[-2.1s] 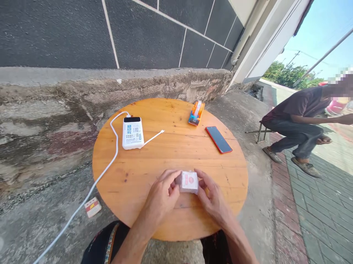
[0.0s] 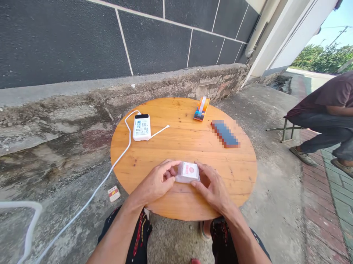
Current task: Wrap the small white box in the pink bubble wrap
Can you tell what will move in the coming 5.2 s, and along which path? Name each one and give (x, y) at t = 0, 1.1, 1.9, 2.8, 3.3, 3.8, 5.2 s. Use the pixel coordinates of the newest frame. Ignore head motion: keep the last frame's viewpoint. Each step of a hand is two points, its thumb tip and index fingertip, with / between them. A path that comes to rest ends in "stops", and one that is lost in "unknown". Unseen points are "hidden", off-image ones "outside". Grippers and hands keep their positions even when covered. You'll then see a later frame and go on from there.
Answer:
left hand: (173, 178)/(183, 164) (183, 170)/(187, 164) (180, 182)/(187, 160) (179, 181)/(186, 164) (180, 178)/(185, 165) stops
right hand: (193, 181)/(194, 163) (192, 182)/(193, 166) (196, 190)/(197, 168) (189, 153)/(188, 147) (193, 160)/(188, 152) (217, 186)/(203, 172) (212, 185)/(220, 163)

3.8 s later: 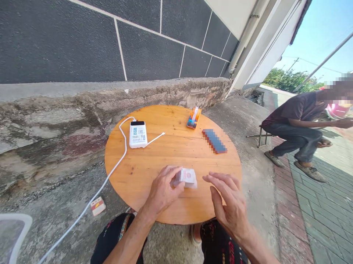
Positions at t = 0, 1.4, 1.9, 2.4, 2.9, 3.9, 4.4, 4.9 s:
left hand: (180, 182)/(184, 168) (179, 185)/(183, 165) (178, 185)/(182, 163) (179, 184)/(181, 165) (181, 179)/(182, 174) (182, 180)/(181, 169) (179, 184)/(184, 175) (182, 189)/(188, 170)
right hand: (213, 190)/(202, 178) (208, 189)/(215, 169) (192, 190)/(200, 166) (194, 190)/(199, 168) (203, 184)/(201, 177) (191, 165)/(188, 169) (194, 152)/(192, 155) (194, 140)/(195, 144)

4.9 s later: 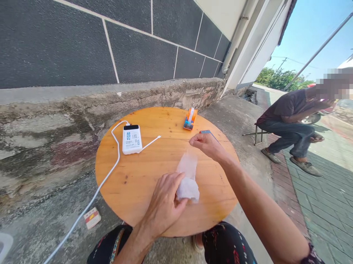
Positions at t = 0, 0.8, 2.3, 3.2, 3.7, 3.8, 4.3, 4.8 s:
pink bubble wrap sheet: (188, 180) (187, 176) (190, 180) (194, 196) (189, 199) (188, 200) (187, 192) (184, 181)
left hand: (181, 196)/(187, 175) (179, 193)/(187, 185) (163, 183)/(162, 171) (171, 184)/(168, 179) (172, 181)/(169, 174) (170, 180)/(167, 169) (158, 179)/(161, 166) (152, 181)/(149, 172)
right hand: (191, 142)/(192, 147) (189, 168)/(193, 166) (208, 172)/(203, 170) outside unknown

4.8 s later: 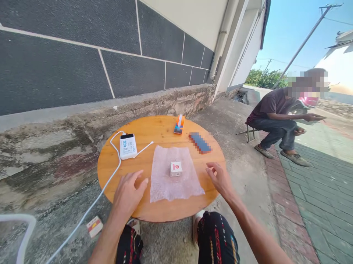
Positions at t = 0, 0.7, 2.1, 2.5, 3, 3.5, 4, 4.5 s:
left hand: (146, 179)/(144, 171) (157, 202)/(163, 198) (167, 178)/(172, 173) (166, 176)/(170, 172) (165, 176)/(168, 171) (148, 190)/(152, 182) (147, 215)/(153, 208) (154, 202)/(159, 198)
right hand: (207, 168)/(205, 165) (208, 192)/(205, 195) (181, 169)/(176, 167) (185, 155)/(181, 153) (183, 172)/(178, 167) (209, 203)/(206, 200) (189, 206)/(183, 200) (186, 200)/(182, 193)

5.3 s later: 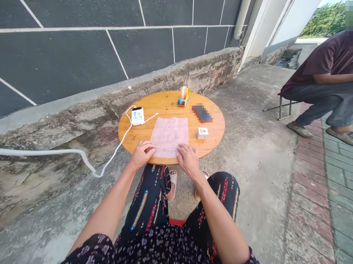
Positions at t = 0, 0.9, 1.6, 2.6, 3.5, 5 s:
small white box with red logo: (202, 133) (202, 133) (202, 133) (195, 131) (168, 133) (166, 133)
left hand: (153, 150)/(156, 149) (153, 151)/(156, 151) (159, 140)/(161, 138) (152, 138)/(156, 137) stops
right hand: (178, 154)/(176, 149) (190, 154)/(187, 151) (181, 142)/(179, 138) (194, 134)/(194, 126) (170, 137)/(166, 129) (168, 137)/(165, 128)

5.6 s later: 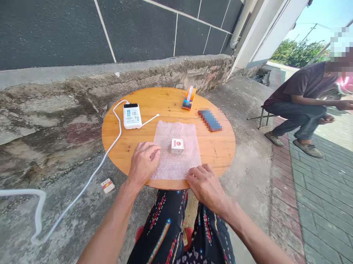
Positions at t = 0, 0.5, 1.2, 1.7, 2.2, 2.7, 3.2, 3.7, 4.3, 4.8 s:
pink bubble wrap sheet: (176, 151) (176, 148) (177, 140) (177, 141) (178, 144) (180, 145) (179, 142) stops
left hand: (158, 151)/(162, 150) (166, 170)/(171, 164) (170, 142)/(172, 143) (175, 140)/(173, 137) (175, 143)/(175, 145) (174, 145)/(174, 149) (174, 145)/(175, 148) (158, 151)/(154, 156) (164, 149)/(159, 155) (169, 148)/(165, 151)
right hand: (190, 179)/(190, 183) (194, 167)/(192, 171) (194, 143)/(193, 138) (193, 144)/(193, 137) (196, 146)/(196, 140) (203, 148)/(203, 142) (185, 152)/(177, 150) stops

